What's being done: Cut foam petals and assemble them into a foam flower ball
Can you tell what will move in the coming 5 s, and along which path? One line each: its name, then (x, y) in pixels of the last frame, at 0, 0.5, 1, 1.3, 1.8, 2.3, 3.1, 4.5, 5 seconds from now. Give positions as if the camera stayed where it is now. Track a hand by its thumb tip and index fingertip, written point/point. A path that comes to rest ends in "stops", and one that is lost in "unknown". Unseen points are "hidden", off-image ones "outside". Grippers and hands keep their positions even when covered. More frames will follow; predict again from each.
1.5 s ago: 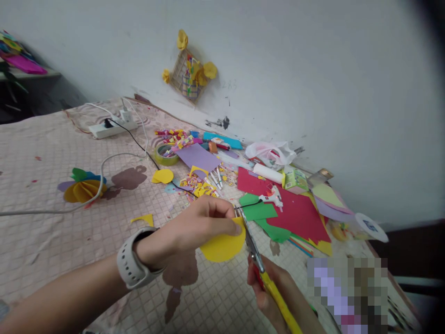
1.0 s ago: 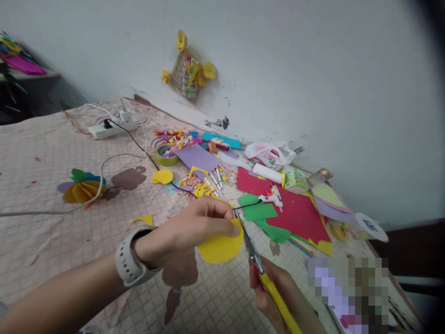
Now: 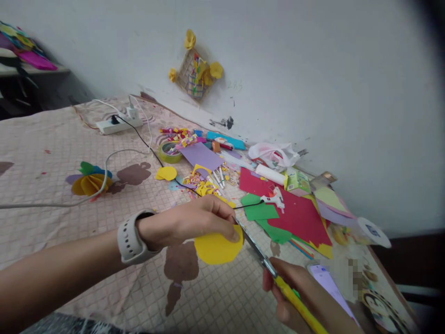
scissors with red and yellow handles: (270, 269) (274, 271) (274, 269) (256, 263) (240, 271) (229, 257) stops
round yellow foam petal: (219, 245) (219, 247) (218, 247) (205, 236) (191, 223) (205, 221) (204, 220) (162, 216) (162, 216)
round yellow foam petal: (219, 245) (219, 246) (218, 247) (205, 236) (190, 223) (201, 219) (188, 208) (173, 201) (173, 201)
multicolored foam flower ball: (90, 181) (90, 181) (90, 181) (90, 181) (90, 181) (90, 181) (90, 181) (137, 197) (246, 188)
left hand: (241, 239)/(229, 241) (240, 239)/(230, 241) (241, 241)/(227, 241) (219, 233)/(207, 237) (200, 219)/(192, 226) (204, 219)/(202, 226) (189, 203)/(185, 215) (132, 197)/(131, 203) (220, 189)/(224, 189)
right hand: (270, 307)/(268, 296) (267, 308)/(270, 299) (269, 301)/(278, 297) (255, 282)/(260, 281) (249, 278)/(246, 269) (206, 225)/(209, 233) (205, 215)/(211, 229) (194, 205)/(194, 209) (249, 197)/(253, 187)

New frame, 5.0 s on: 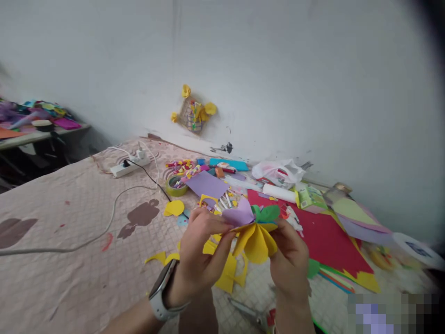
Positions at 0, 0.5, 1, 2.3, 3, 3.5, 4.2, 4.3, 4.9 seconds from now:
multicolored foam flower ball: (253, 229) (258, 224) (256, 221) (251, 219) (250, 223) (252, 219) (251, 217) (251, 217) (247, 219)
left hand: (228, 231)/(232, 235) (245, 234)/(240, 222) (245, 244)/(240, 225) (258, 247)/(240, 220) (264, 261)/(250, 229) (224, 230)/(240, 227) (229, 229)/(242, 227) stops
right hand: (259, 234)/(262, 222) (261, 234)/(265, 230) (262, 232)/(263, 232) (259, 229)/(257, 226) (256, 237)/(259, 239) (259, 238)/(262, 238) (258, 236)/(261, 232) (260, 236)/(260, 232) (264, 247)/(258, 232)

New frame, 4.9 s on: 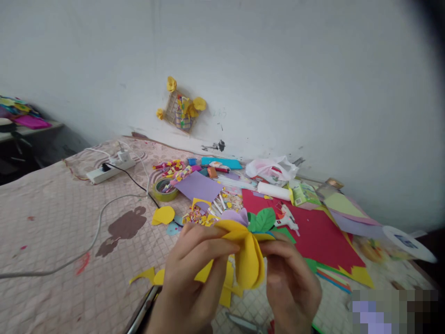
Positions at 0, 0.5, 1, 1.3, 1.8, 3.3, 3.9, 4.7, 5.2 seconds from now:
multicolored foam flower ball: (246, 241) (244, 239) (244, 246) (245, 245) (238, 238) (239, 240) (235, 237) (234, 232) (235, 232)
left hand: (225, 254)/(242, 254) (255, 275)/(240, 259) (213, 245)/(221, 252) (218, 245)/(222, 246) (259, 282)/(236, 243) (216, 244)/(216, 228) (250, 275)/(232, 245) (217, 239)/(215, 221) (234, 254)/(230, 243)
right hand: (267, 273)/(258, 252) (261, 272)/(257, 251) (268, 253)/(263, 261) (270, 254)/(263, 260) (276, 269)/(254, 244) (270, 250)/(260, 252) (256, 267)/(236, 256) (260, 250)/(264, 245) (245, 266)/(241, 264)

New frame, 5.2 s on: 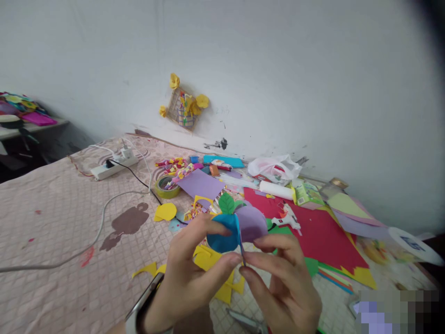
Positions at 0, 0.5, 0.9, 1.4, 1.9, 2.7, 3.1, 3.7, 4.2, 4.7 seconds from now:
multicolored foam flower ball: (236, 229) (239, 231) (243, 232) (246, 235) (239, 233) (243, 234) (241, 235) (241, 230) (239, 228) (237, 227)
left hand: (236, 250)/(232, 240) (230, 250)/(231, 243) (228, 249)/(232, 243) (217, 239)/(218, 252) (222, 245)/(224, 242) (222, 242)/(225, 248) (226, 243)/(225, 248) (222, 242)/(229, 239) (219, 231)/(220, 237) (220, 233)/(220, 234)
right hand: (247, 263)/(243, 261) (248, 270)/(252, 249) (256, 253)/(258, 249) (266, 245)/(272, 262) (238, 273)/(236, 246) (250, 263)/(244, 257) (258, 266)/(258, 258) (238, 269)/(233, 253) (258, 254)/(266, 249) (247, 261)/(246, 248)

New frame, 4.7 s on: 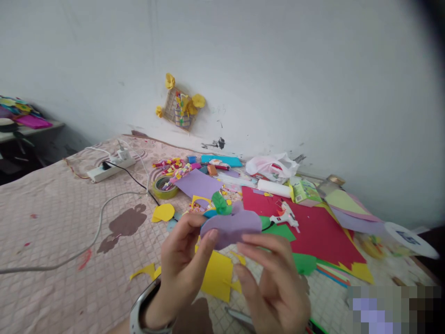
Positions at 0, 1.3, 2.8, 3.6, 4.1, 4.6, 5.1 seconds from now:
multicolored foam flower ball: (232, 225) (234, 232) (241, 232) (249, 230) stops
left hand: (215, 232)/(215, 233) (216, 224)/(216, 227) (218, 235)/(227, 228) (232, 239)/(222, 210) (233, 238)/(223, 210) (228, 234)/(220, 211) (221, 229)/(220, 215)
right hand: (242, 260)/(240, 246) (253, 245)/(261, 241) (255, 239)/(254, 237) (265, 234)/(266, 230) (266, 232)/(268, 228) (260, 234)/(264, 224) (256, 236)/(257, 225)

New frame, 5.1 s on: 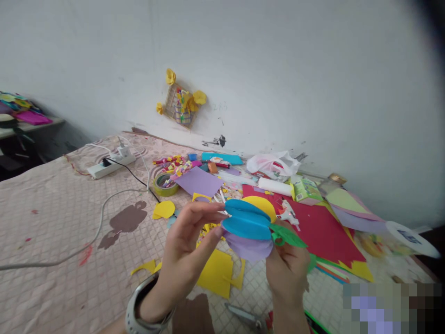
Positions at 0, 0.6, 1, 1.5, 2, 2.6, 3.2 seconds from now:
multicolored foam flower ball: (251, 227) (247, 229) (247, 233) (246, 231) (241, 227) (250, 223) (241, 237)
left hand: (222, 226)/(222, 212) (227, 233)/(233, 228) (218, 226)/(236, 229) (241, 249)/(238, 231) (247, 250)/(238, 227) (229, 235)/(228, 243) (223, 238)/(234, 239)
right hand: (257, 234)/(258, 222) (253, 238)/(253, 226) (258, 238)/(252, 232) (266, 236)/(250, 229) (249, 243)/(246, 226) (266, 236)/(262, 225) (280, 269)/(266, 231)

